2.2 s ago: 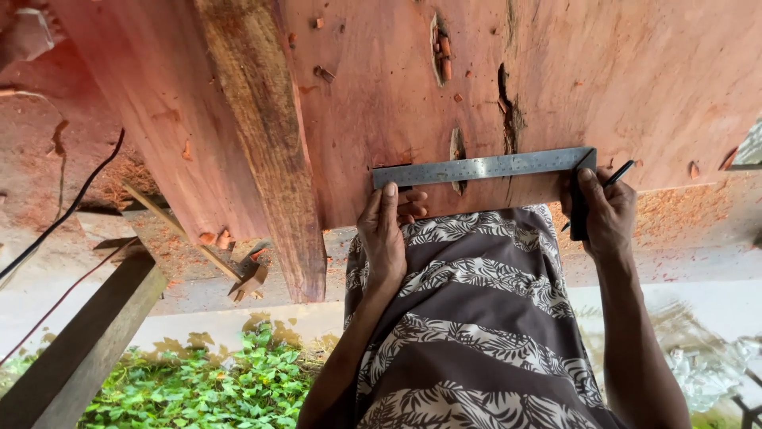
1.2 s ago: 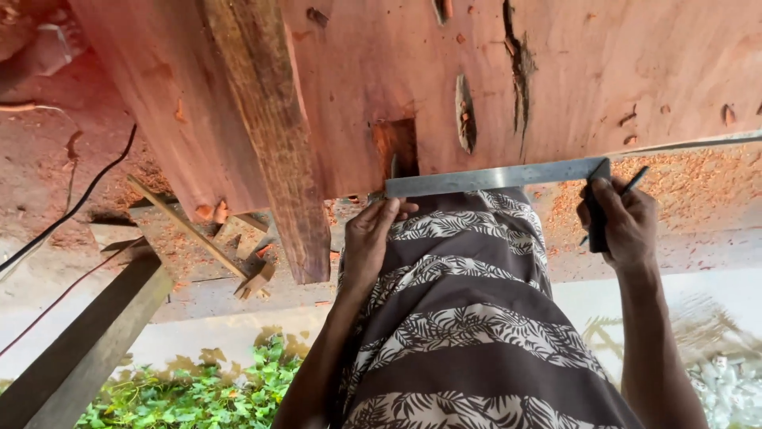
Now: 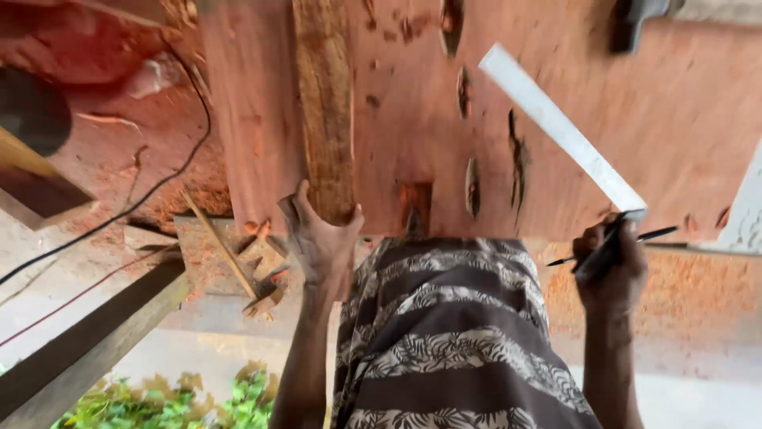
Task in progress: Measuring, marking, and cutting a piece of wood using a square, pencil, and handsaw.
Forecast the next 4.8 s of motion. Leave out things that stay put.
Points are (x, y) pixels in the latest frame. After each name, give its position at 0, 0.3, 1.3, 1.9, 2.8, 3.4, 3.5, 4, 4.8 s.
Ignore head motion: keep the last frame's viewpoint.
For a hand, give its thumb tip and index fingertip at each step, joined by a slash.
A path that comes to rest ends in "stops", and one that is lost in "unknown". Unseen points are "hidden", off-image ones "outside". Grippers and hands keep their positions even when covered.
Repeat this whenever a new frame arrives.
metal try square with black handle: (577, 145) (573, 52) (204, 71) (234, 44) (242, 45) (238, 39) (235, 38) (237, 41) (228, 56)
black pen: (613, 245) (614, 185) (490, 146) (524, 1) outside outside outside outside outside
brown wooden plank: (325, 125) (397, 99) (430, 106) (426, 96) stops
left hand: (360, 206)/(305, 182) (472, 148)/(403, 130) outside outside (314, 7)/outside outside outside (324, 2)/outside (320, 9)/outside
right hand: (627, 222)/(610, 218) (624, 156)/(601, 152) (442, 186)/(479, 135) outside/(489, 2) outside outside outside outside outside

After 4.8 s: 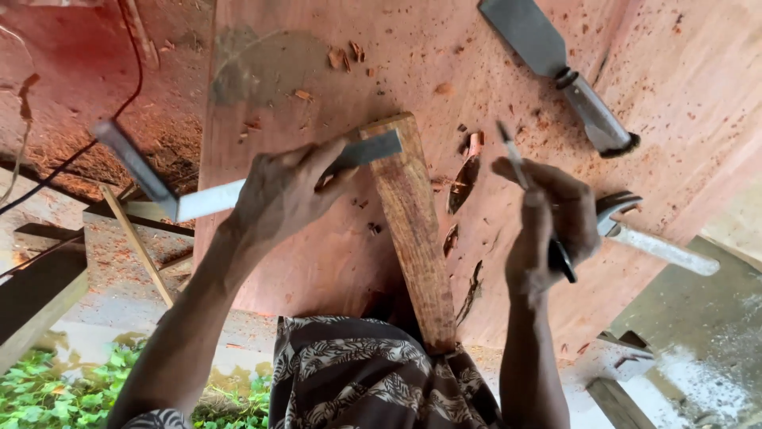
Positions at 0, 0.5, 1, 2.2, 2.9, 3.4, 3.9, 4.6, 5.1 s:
metal try square with black handle: (238, 194) (274, 213) (275, 211) (277, 214) (270, 246) (406, 208) (407, 197) stops
black pen: (536, 203) (474, 270) (462, 257) (451, 232) (487, 274) (414, 308) (426, 305) stops
left hand: (349, 167)/(347, 154) (370, 191)/(365, 179) (368, 191)/(365, 182) (369, 195)/(366, 182) (372, 180)/(352, 161) (398, 151)/(386, 136) (397, 140)/(379, 121) stops
right hand: (520, 183)/(510, 158) (456, 238)/(455, 226) (443, 227)/(441, 217) (430, 204)/(430, 202) (438, 223)/(428, 207) (409, 290)/(396, 274) (420, 293)/(410, 276) (413, 294)/(410, 277) (412, 293)/(409, 277)

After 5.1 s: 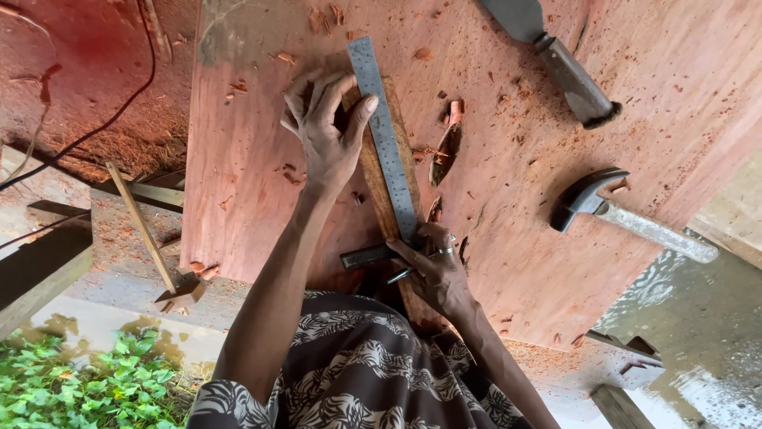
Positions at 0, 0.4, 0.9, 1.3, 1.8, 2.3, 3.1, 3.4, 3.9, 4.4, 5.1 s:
metal try square with black handle: (389, 161) (388, 159) (388, 159) (387, 158) (386, 158) (388, 161) (390, 160) (390, 161) (391, 161) (392, 162) (417, 166)
black pen: (407, 272) (404, 270) (405, 270) (405, 270) (403, 270) (479, 196) (429, 190) (417, 137) (435, 142) (418, 133) (432, 206)
left hand: (376, 102)/(361, 81) (376, 101)/(359, 82) (376, 101)/(360, 83) (374, 101)/(360, 83) (372, 98)/(360, 82) (379, 100)/(375, 104) (388, 158)/(373, 93) (392, 153)/(374, 107) (393, 151)/(375, 106) (394, 153)/(375, 107) (351, 187)/(338, 168)
right hand: (395, 260)/(390, 241) (396, 260)/(391, 242) (394, 259)/(389, 242) (394, 258)/(389, 242) (393, 259)/(389, 242) (480, 181)/(448, 157) (414, 166)/(403, 163) (402, 124)/(393, 121) (416, 130)/(409, 120) (398, 119)/(389, 115) (415, 217)/(440, 197)

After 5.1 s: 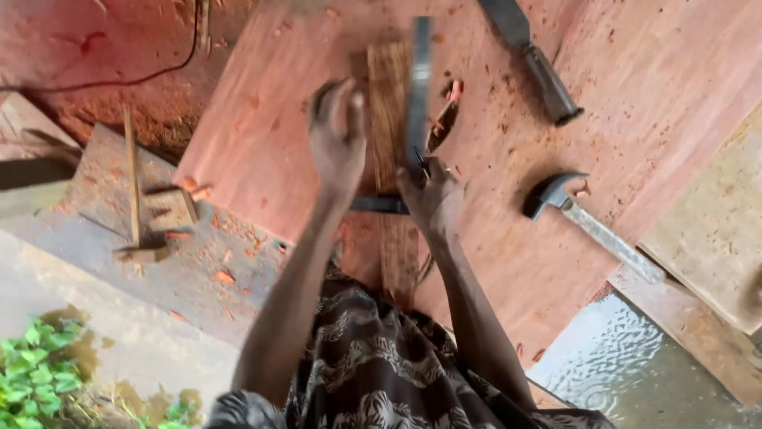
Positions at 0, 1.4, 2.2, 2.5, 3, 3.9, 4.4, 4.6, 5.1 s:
metal try square with black handle: (416, 129) (533, 217) stops
black pen: (423, 164) (377, 270) (361, 247) (363, 244) (386, 243) (434, 248) (419, 252) (414, 258) (397, 256)
brown wooden plank: (394, 173) (320, 350) (302, 317) (305, 317) (310, 312) (308, 305) (309, 316) (311, 332) (305, 320)
left hand: (363, 106)/(355, 92) (318, 388)/(300, 357) (301, 347)/(283, 316) (301, 345)/(287, 312) (305, 349)/(290, 317) (312, 346)/(296, 316) (300, 353)/(297, 326) (293, 369)/(304, 338) (310, 348)/(282, 320)
right hand: (406, 170)/(431, 160) (361, 279)/(388, 296) (346, 243)/(362, 264) (350, 242)/(364, 264) (365, 237)/(374, 256) (404, 242)/(393, 234) (387, 235)/(371, 224) (381, 247)/(370, 234) (361, 251)/(358, 239)

